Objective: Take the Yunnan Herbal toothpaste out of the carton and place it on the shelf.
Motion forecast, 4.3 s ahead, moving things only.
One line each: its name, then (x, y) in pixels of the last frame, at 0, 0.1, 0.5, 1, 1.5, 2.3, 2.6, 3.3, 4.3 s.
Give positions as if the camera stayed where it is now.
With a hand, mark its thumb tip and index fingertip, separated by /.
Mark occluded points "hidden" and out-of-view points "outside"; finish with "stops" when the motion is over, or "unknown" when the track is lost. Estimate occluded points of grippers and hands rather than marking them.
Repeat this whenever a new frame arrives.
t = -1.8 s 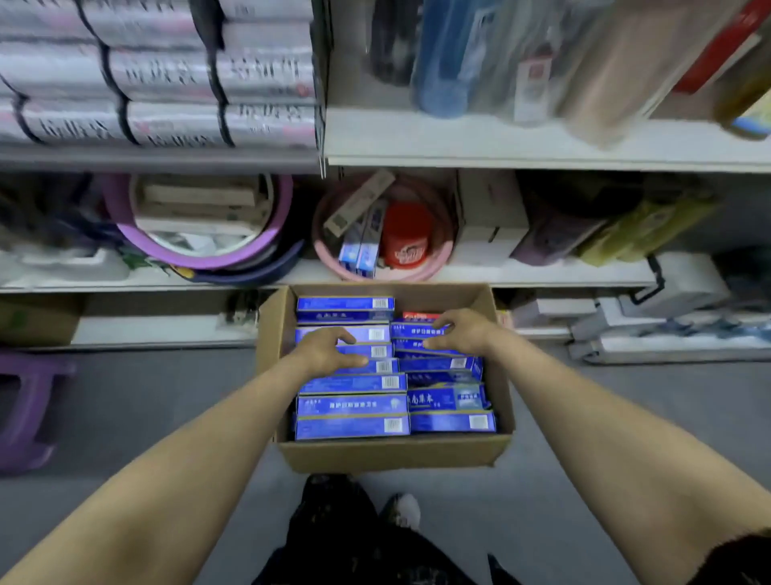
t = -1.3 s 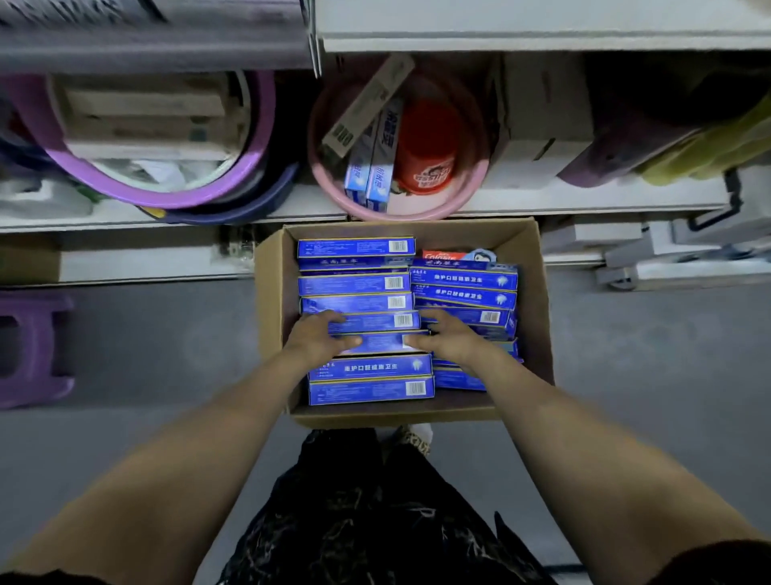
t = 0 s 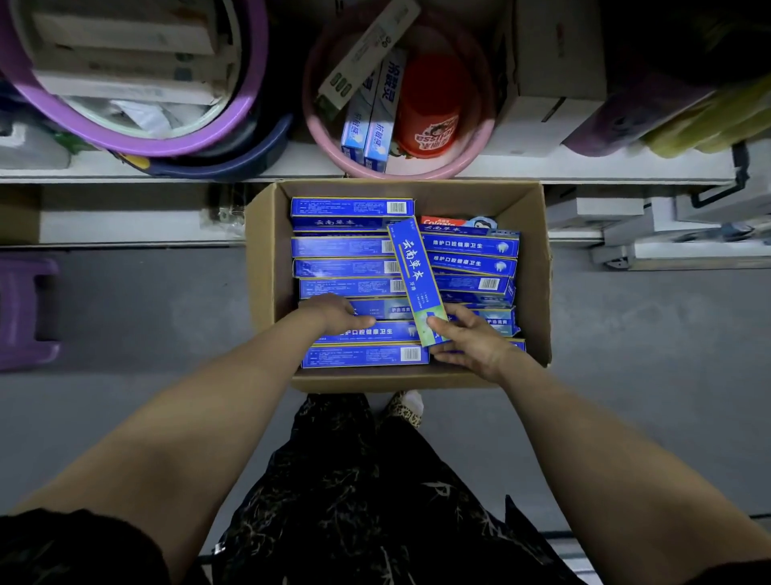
blue toothpaste box with green end: (417, 281) (417, 281) (417, 279) (412, 276) (412, 276) (446, 261) (473, 240) (537, 15) hidden
blue toothpaste box with light-blue end: (364, 332) (364, 332) (364, 332) (363, 324) (363, 323) (357, 304) (365, 280) (224, 180) hidden
left hand: (376, 316)/(354, 318) (375, 307)/(357, 311) (371, 309)/(354, 311) (358, 281)/(350, 308) (376, 321)/(356, 318) (363, 326)/(343, 302) (374, 300)/(353, 277) (238, 223)/(214, 160) unknown
right hand: (427, 319)/(432, 310) (426, 318)/(431, 309) (426, 314)/(430, 307) (422, 311)/(425, 304) (424, 309)/(426, 301) (434, 310)/(436, 300) (450, 310)/(453, 281) (458, 237)/(460, 163) unknown

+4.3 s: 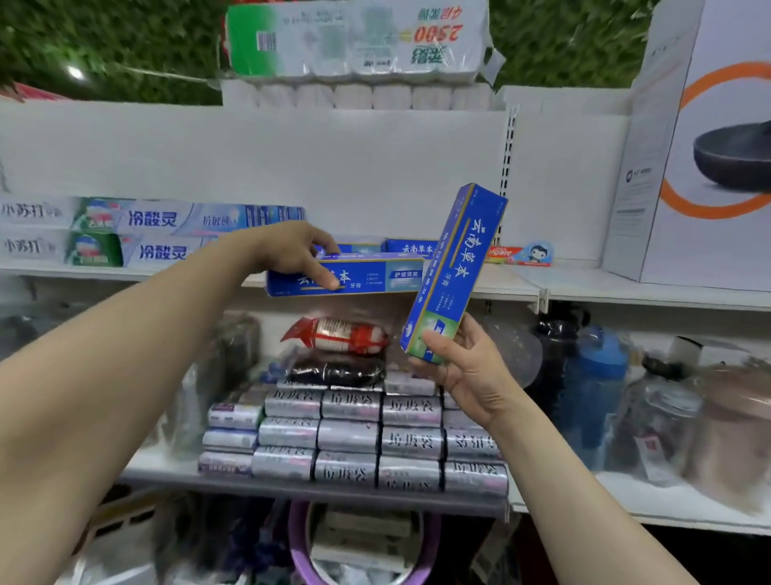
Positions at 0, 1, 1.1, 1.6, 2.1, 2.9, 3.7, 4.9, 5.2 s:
blue toothpaste box with green end: (454, 274) (381, 251) (381, 252) (387, 253) (381, 252) (321, 224) (314, 258) (373, 278) hidden
blue toothpaste box with light-blue end: (346, 275) (331, 260) (339, 260) (321, 258) (318, 256) (311, 255) hidden hidden hidden
left hand: (340, 286)/(339, 259) (338, 268)/(343, 246) (347, 268)/(351, 246) (315, 268)/(318, 242) (300, 253)/(315, 234) (305, 229)/(301, 171) (301, 261)/(302, 240) (618, 534)/(573, 475) outside
right hand: (425, 340)/(427, 314) (365, 312)/(382, 292) (366, 313)/(382, 291) (374, 314)/(386, 292) (368, 314)/(380, 291) (364, 262)/(372, 237) (354, 268)/(360, 244) (671, 526)/(636, 465) outside

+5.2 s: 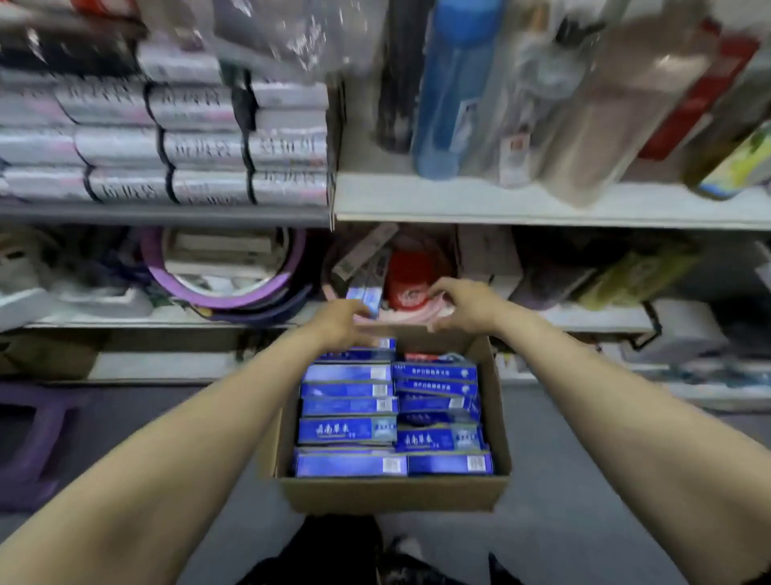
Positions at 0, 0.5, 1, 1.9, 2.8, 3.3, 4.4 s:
blue toothpaste box with green end: (349, 406) (349, 406) (349, 406) (436, 356) (441, 366) (441, 365) (436, 361)
left hand: (379, 346)/(367, 318) (348, 407)/(337, 389) (343, 402)/(331, 385) (350, 368)/(335, 355) (351, 360)/(340, 336) (343, 369)/(329, 337) (351, 370)/(353, 344)
right hand: (428, 331)/(429, 297) (384, 407)/(405, 392) (373, 402)/(398, 385) (424, 385)/(426, 385) (425, 393)/(430, 389) (425, 391)/(429, 387) (416, 388)/(423, 384)

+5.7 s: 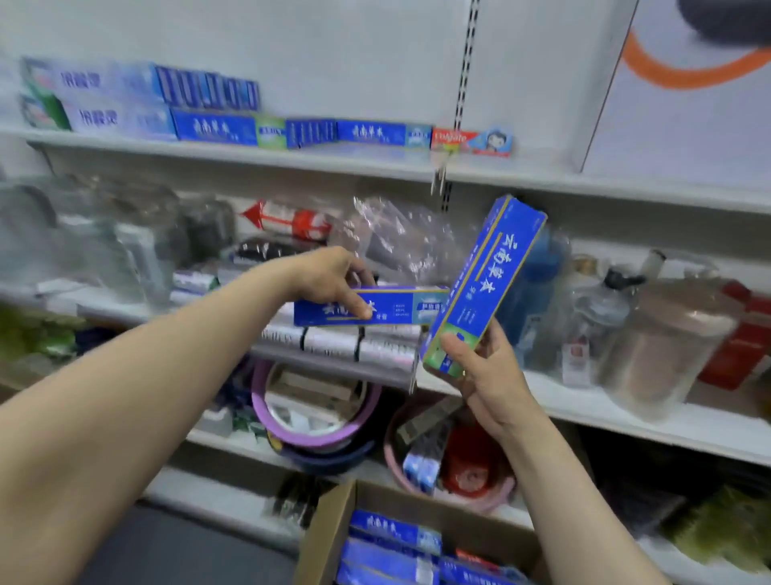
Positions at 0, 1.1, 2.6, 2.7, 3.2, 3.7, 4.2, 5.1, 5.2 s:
blue toothpaste box with green end: (484, 289) (311, 131) (255, 107) (259, 105) (253, 100) (259, 103) (259, 103) hidden hidden
blue toothpaste box with light-blue end: (370, 306) (266, 107) hidden hidden hidden hidden hidden hidden hidden
left hand: (368, 318)/(370, 297) (254, 110)/(265, 96) (247, 111)/(256, 82) (251, 110)/(258, 84) (265, 92)/(264, 58) (362, 141)/(350, 99) (479, 323)/(451, 279) (437, 555)/(423, 526) (424, 566)/(410, 539)
right hand: (441, 340)/(450, 313) (253, 173)/(304, 164) (283, 118)/(300, 88) (287, 116)/(300, 87) (309, 108)/(323, 72) (418, 167)/(430, 116) (541, 334)/(551, 285) (510, 575)/(521, 549) outside/(512, 559)

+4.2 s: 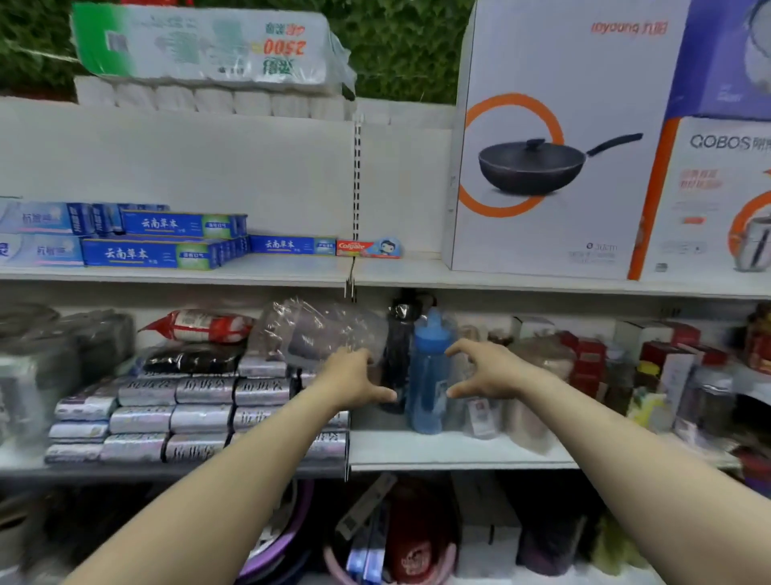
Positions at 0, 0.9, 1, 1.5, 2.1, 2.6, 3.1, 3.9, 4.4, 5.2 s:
blue toothpaste box with light-blue end: hidden hidden hidden outside outside outside outside outside outside (367, 383)
blue toothpaste box with light-blue end: hidden outside outside outside outside outside outside outside outside (273, 380)
left hand: (399, 396)/(370, 362) outside outside outside outside outside outside outside outside (266, 400)/(264, 376)
right hand: (446, 396)/(446, 355) outside outside outside outside outside outside outside outside (335, 429)/(351, 403)

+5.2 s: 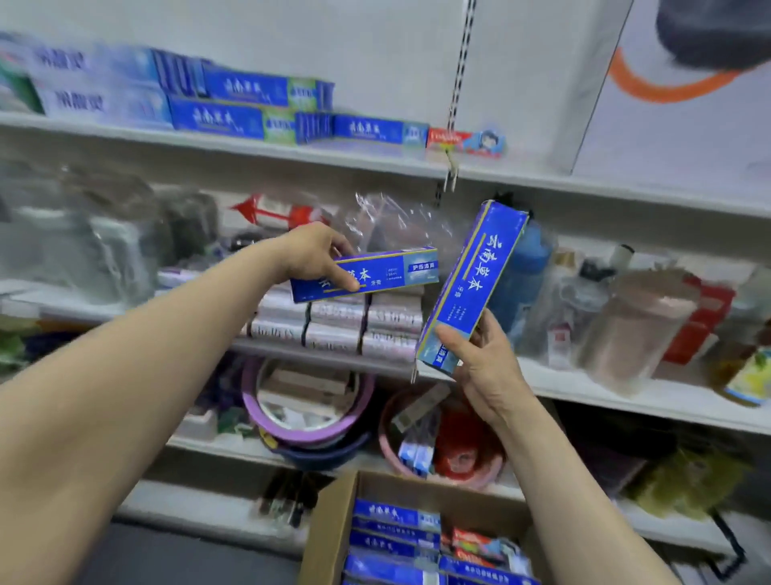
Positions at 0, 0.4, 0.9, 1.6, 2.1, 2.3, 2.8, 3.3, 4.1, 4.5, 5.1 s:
blue toothpaste box with light-blue end: (473, 288) (381, 151) (325, 114) (286, 90) (285, 50) (255, 46) (234, 83) (243, 86) (251, 88) (251, 88) hidden
blue toothpaste box with light-blue end: (365, 274) (292, 152) (240, 72) (255, 89) (230, 78) (230, 78) hidden hidden hidden hidden hidden
left hand: (356, 292)/(353, 269) (284, 171)/(286, 145) (239, 88)/(246, 67) (258, 106)/(253, 76) outside outside (234, 94)/(238, 71) (238, 89)/(239, 61) (407, 175)/(398, 135) (474, 312)/(460, 274) (428, 511)/(415, 483)
right hand: (439, 330)/(446, 309) (345, 199)/(362, 179) (295, 158)/(321, 142) (258, 134)/(305, 128) (286, 111)/(308, 93) (290, 91)/(309, 69) (272, 94)/(284, 73) (284, 90)/(297, 65) (448, 188)/(458, 138) (518, 315)/(515, 270) (489, 513)/(491, 481)

